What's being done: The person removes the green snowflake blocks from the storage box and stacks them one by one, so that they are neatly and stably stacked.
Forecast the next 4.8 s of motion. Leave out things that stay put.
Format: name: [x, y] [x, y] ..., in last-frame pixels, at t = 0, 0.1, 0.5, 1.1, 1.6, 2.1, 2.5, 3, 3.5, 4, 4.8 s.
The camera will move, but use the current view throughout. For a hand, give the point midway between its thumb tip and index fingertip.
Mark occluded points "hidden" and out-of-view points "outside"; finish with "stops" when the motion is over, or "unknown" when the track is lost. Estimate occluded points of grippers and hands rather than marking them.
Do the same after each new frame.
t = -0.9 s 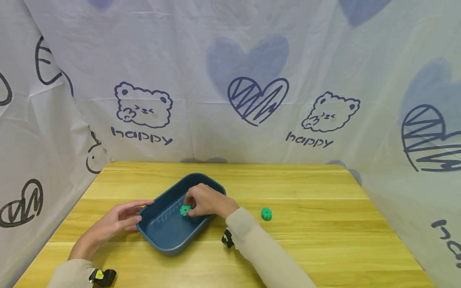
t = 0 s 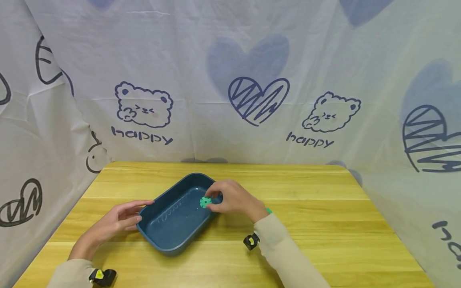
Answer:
green snowflake block: [205, 202] [210, 202] [226, 199] [250, 201] [259, 205] [265, 208] [267, 209] stops
right hand: [206, 200] [210, 200] [225, 198] [248, 200] [257, 203] [262, 205] [264, 207] stops

